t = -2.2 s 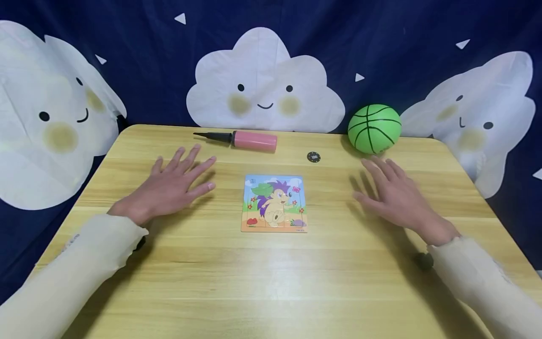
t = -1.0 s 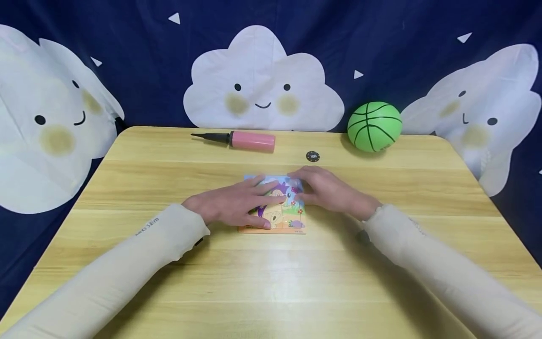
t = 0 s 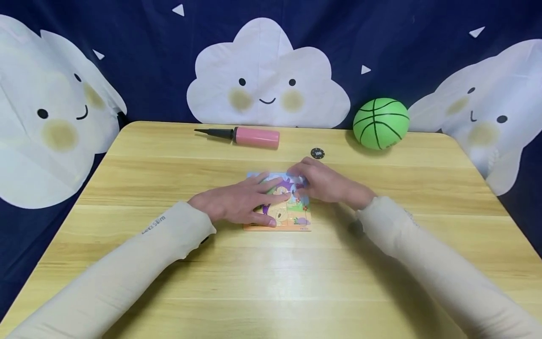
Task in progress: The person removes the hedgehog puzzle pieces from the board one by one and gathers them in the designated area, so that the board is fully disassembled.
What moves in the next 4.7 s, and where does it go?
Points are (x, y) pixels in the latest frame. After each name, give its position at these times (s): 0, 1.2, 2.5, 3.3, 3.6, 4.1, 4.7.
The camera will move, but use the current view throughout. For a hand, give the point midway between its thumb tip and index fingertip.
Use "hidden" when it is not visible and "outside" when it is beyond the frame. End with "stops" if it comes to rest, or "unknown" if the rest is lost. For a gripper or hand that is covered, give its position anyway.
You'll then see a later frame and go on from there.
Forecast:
puzzle piece with cloud and pink butterfly: (296, 185) (298, 183) (387, 182) (403, 181) stops
right hand: (290, 184) (292, 186) (387, 178) (408, 175) (404, 177) (405, 173) (349, 172)

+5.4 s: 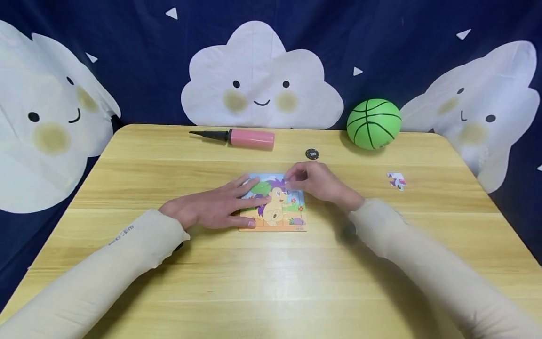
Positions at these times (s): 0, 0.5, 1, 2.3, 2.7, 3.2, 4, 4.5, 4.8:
puzzle piece with purple head spikes: (273, 185) (273, 185) (273, 183) (362, 174) (368, 179) stops
right hand: (284, 184) (282, 187) (282, 184) (375, 176) (378, 180) (379, 180) (379, 181) (380, 181) (375, 178)

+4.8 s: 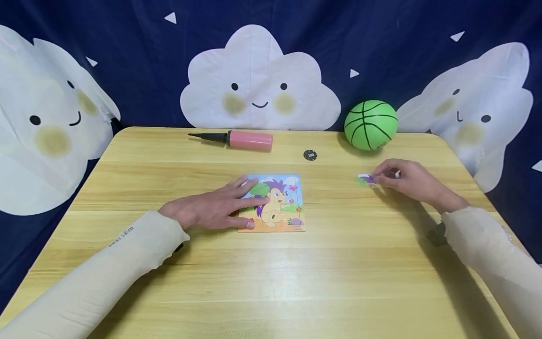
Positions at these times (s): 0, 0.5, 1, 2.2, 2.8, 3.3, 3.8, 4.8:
puzzle piece with sky and green treetop: (256, 186) (256, 186) (256, 186) (253, 185) (262, 183) (311, 175) (342, 174) (341, 180)
right hand: (372, 178) (320, 178) (270, 184) (258, 191) (270, 185) (320, 179) (352, 177) (351, 184)

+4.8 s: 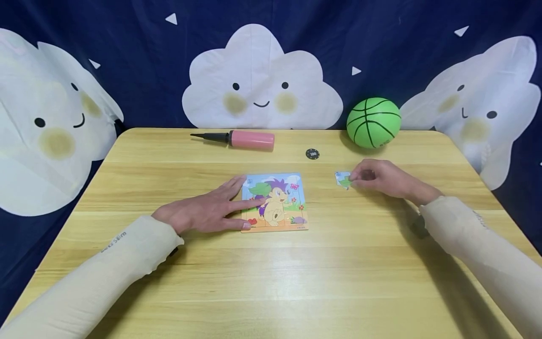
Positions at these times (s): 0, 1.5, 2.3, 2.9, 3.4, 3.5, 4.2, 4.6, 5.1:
puzzle piece with hedgehog snout and red flower: (291, 199) (291, 199) (291, 196) (339, 186) (397, 192) (405, 198) stops
right hand: (353, 183) (294, 199) (293, 196) (347, 178) (407, 186) (413, 192) stops

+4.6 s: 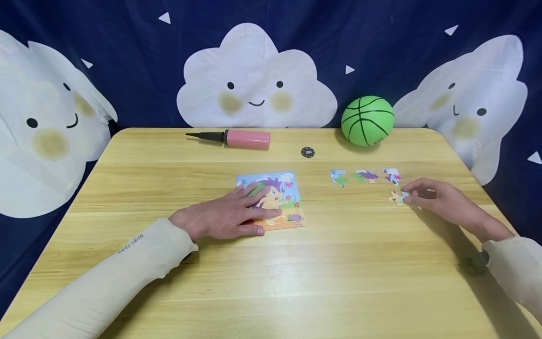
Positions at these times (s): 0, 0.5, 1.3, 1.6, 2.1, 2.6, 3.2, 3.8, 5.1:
puzzle piece with cream hedgehog body: (269, 201) (269, 201) (269, 201) (269, 201) (269, 201) (269, 200) (268, 197) (339, 185) (373, 200)
right hand: (404, 196) (406, 192) (309, 183) (274, 190) (267, 194) (269, 196) (268, 190) (342, 176) (376, 195)

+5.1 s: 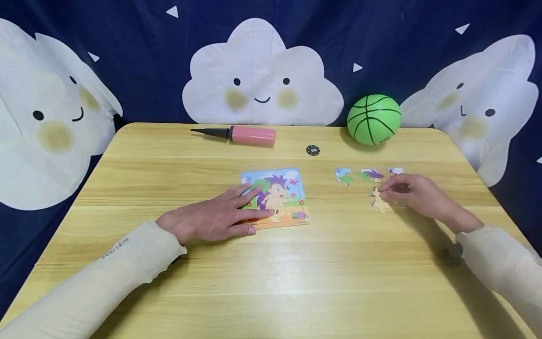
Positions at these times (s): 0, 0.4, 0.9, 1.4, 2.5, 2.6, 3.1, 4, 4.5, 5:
puzzle piece with purple back spikes and flowers: (257, 200) (257, 200) (257, 200) (257, 200) (257, 200) (257, 200) (257, 199) (267, 192) (322, 184) (350, 195)
right hand: (381, 194) (380, 194) (379, 194) (380, 189) (269, 188) (263, 190) (260, 197) (272, 185) (328, 179) (359, 192)

